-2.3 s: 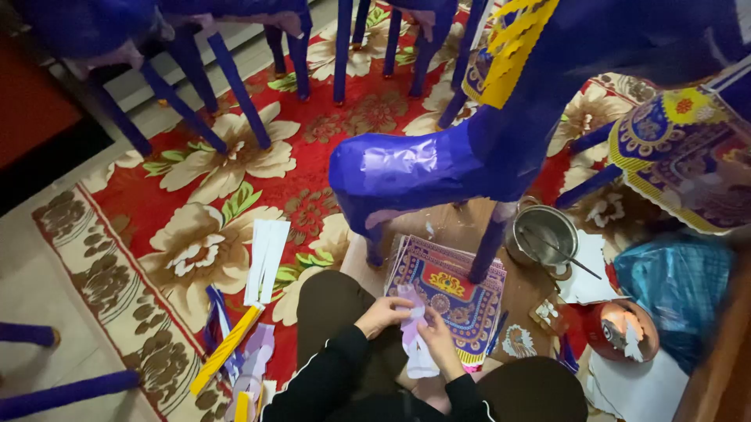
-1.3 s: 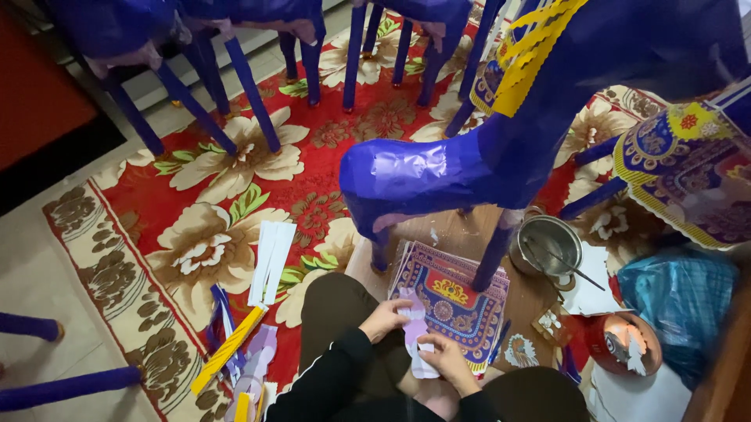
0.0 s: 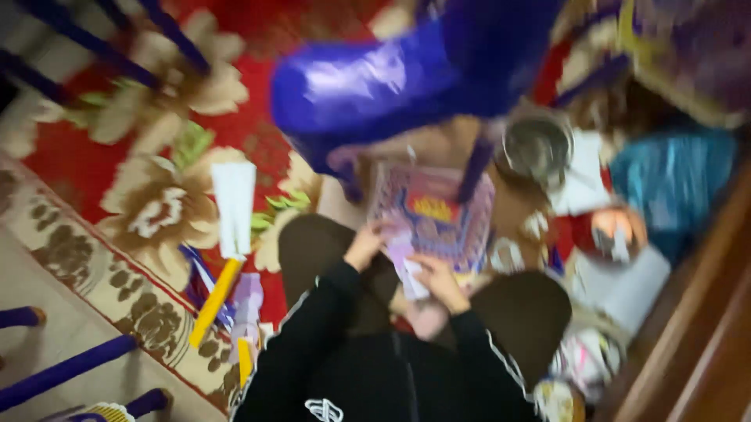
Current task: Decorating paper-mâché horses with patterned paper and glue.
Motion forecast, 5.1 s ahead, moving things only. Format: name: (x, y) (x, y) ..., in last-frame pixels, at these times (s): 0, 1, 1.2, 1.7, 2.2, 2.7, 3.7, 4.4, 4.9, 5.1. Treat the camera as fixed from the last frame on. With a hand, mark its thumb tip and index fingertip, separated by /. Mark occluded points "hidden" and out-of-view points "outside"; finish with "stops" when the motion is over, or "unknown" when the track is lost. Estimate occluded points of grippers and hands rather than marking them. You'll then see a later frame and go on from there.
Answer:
lilac paper cutout strip: (402, 254) (421, 259) (421, 259) (425, 251) (427, 247) (431, 231) (429, 229) (428, 218) (428, 209) (427, 205)
patterned paper saddle sheet: (432, 219) (432, 219) (432, 219) (432, 219) (432, 219) (430, 237) (432, 240) (433, 239) (434, 227) (432, 218)
left hand: (390, 238)/(396, 225) (426, 239)/(432, 219) (425, 242)/(433, 220) (425, 243)/(435, 219) (425, 237)/(435, 218) (376, 234)/(379, 228) (380, 240)/(383, 234) (381, 238)/(385, 233) (383, 235)/(386, 230) (382, 229)/(389, 227)
right hand: (415, 275)/(408, 258) (415, 271)/(419, 258) (415, 272)/(418, 259) (412, 275)/(411, 269) (408, 284)/(407, 277) (398, 277)/(393, 265) (414, 257)/(420, 258) (427, 245)/(432, 254) (446, 236)/(446, 227) (445, 240)/(433, 225)

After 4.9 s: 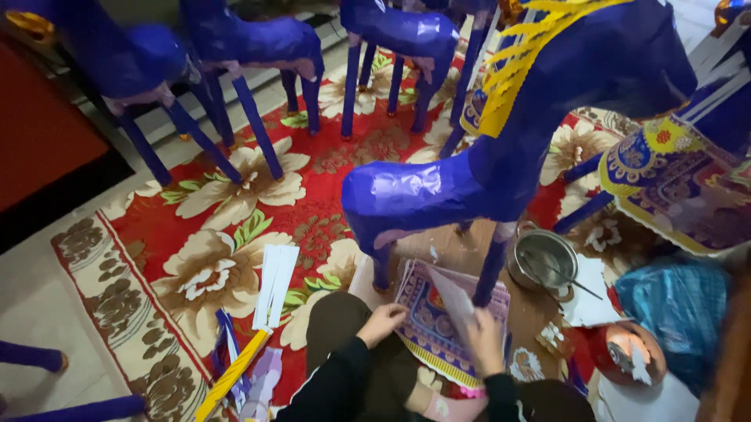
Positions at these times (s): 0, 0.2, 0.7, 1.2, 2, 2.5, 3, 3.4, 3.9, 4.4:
lilac paper cutout strip: (454, 292) (455, 287) (425, 327) (411, 292) (431, 256) (432, 248) (432, 253) (430, 249) stops
patterned paper saddle sheet: (458, 311) (458, 298) (425, 333) (408, 295) (431, 258) (431, 247) (430, 253) (429, 251) (432, 246) (433, 242)
left hand: (407, 314)/(410, 311) (409, 307)/(414, 308) (394, 288)/(397, 291) (361, 253)/(370, 264) (358, 235)/(357, 237) (358, 231)/(357, 234) (357, 228)/(351, 231) (358, 229)/(348, 229) (420, 216)/(407, 190) (458, 198)/(438, 169)
right hand: (468, 321)/(469, 313) (469, 321)/(459, 305) (393, 373)/(384, 362) (469, 299)/(464, 288) (510, 237)/(506, 239) (506, 224)/(514, 229) (506, 227)/(512, 233) (502, 224)/(508, 229) (503, 223)/(512, 229) (505, 219)/(512, 224)

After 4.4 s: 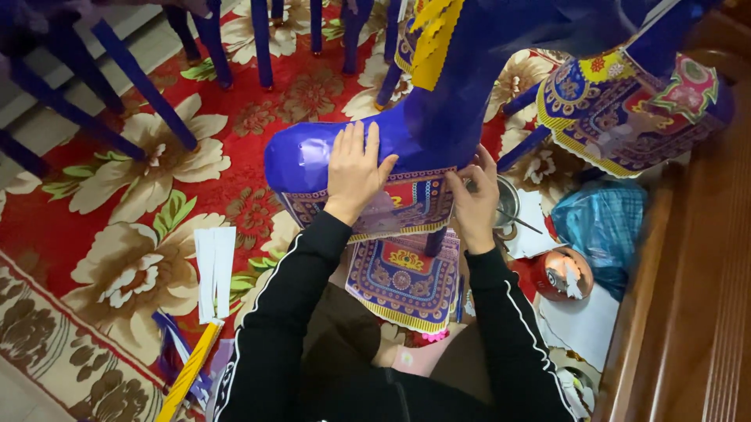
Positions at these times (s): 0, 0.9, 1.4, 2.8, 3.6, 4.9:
lilac paper cutout strip: (378, 207) (377, 209) (369, 222) stops
patterned paper saddle sheet: (375, 207) (374, 208) (374, 214) (373, 216) (375, 223) (375, 223)
left hand: (398, 154)/(371, 121) (393, 150)/(371, 122) (395, 153)/(372, 107) (282, 191)/(264, 146) (324, 254)/(320, 243) (237, 272)/(236, 272)
right hand: (450, 172)/(458, 177) (444, 168)/(493, 111) (465, 166)/(501, 115) (321, 190)/(310, 144) (448, 230)/(457, 214) (525, 311)/(526, 310)

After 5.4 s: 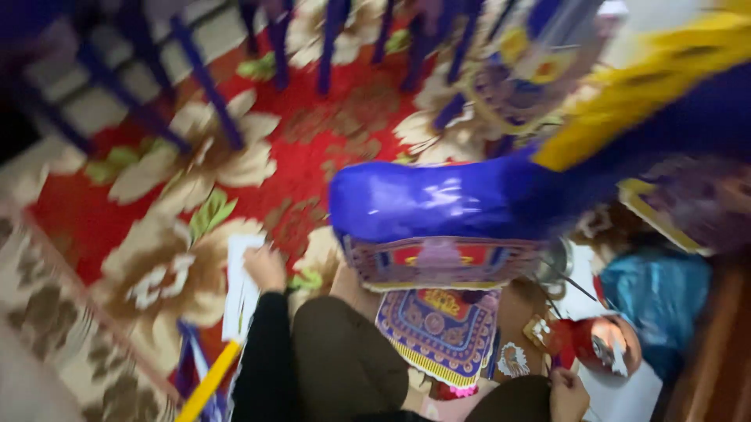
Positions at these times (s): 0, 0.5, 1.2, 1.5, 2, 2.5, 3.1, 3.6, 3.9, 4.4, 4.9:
white fringed paper strip: (243, 281) (385, 282) (737, 316) (740, 159) (718, 142) (683, 142) (591, 176) stops
dragon paper cutout with white back: (513, 360) (513, 360) (513, 360) (513, 360) (513, 360) (513, 360) (513, 360) (513, 360) (495, 323) (494, 324) (487, 320)
left hand: (276, 248)/(270, 244) (351, 267)/(350, 257) (549, 182)/(546, 122) (636, 35)/outside (679, 33)/outside (675, 28)/outside (356, 195)/(350, 183) (343, 271)/(356, 269) stops
right hand: (558, 368)/(561, 370) (463, 291)/(457, 280) (644, 171)/(662, 166) (706, 43)/(736, 34) (697, 48)/(750, 27) (700, 65)/(742, 53) (598, 284)/(603, 279) (484, 318)/(484, 326) (473, 315)/(479, 317) (473, 321)/(475, 321) (481, 314)/(480, 317)

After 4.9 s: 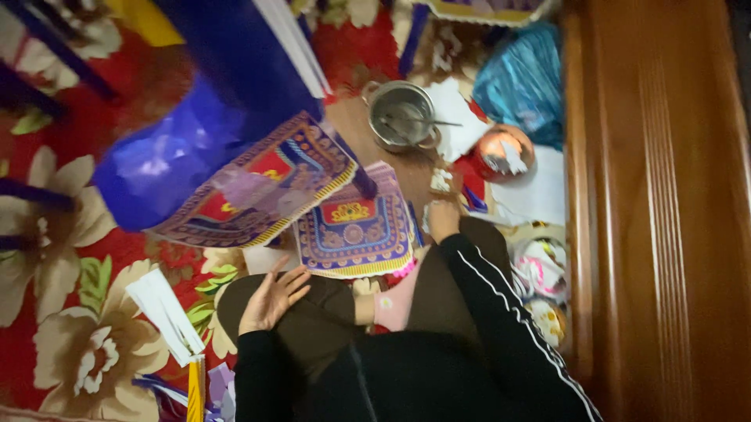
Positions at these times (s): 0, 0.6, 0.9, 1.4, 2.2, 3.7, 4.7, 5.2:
dragon paper cutout with white back: (427, 218) (349, 284) (340, 295) (385, 209) (351, 262) (367, 129) (323, 196) (294, 189)
left hand: (269, 271)/(288, 255) (352, 272)/(347, 250) (352, 272)/(346, 251) (288, 283)/(284, 265) (350, 268)/(350, 264) (289, 250)/(285, 246) (319, 208)/(307, 195) (277, 200)/(270, 201)
right hand: (433, 209)/(434, 212) (369, 260)/(359, 248) (356, 266)/(354, 260) (405, 200)/(413, 203) (437, 209)/(437, 204) (375, 124)/(379, 124) (337, 192)/(330, 166) (311, 184)/(312, 180)

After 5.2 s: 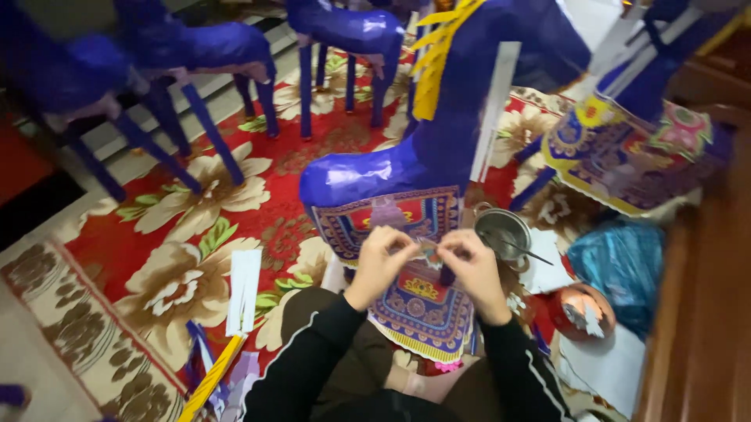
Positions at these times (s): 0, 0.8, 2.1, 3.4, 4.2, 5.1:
dragon paper cutout with white back: (427, 250) (497, 58) (499, 64) (525, 52) hidden hidden
left hand: (416, 248)/(409, 247) (492, 51)/outside (488, 54)/outside (258, 196)/(253, 183) (221, 383)/(216, 391) (206, 339)/(209, 350)
right hand: (442, 252)/(443, 250) (522, 63)/(544, 63) (542, 62)/(587, 15) (533, 244)/(534, 242) (468, 350)/(467, 356) (480, 361)/(484, 361)

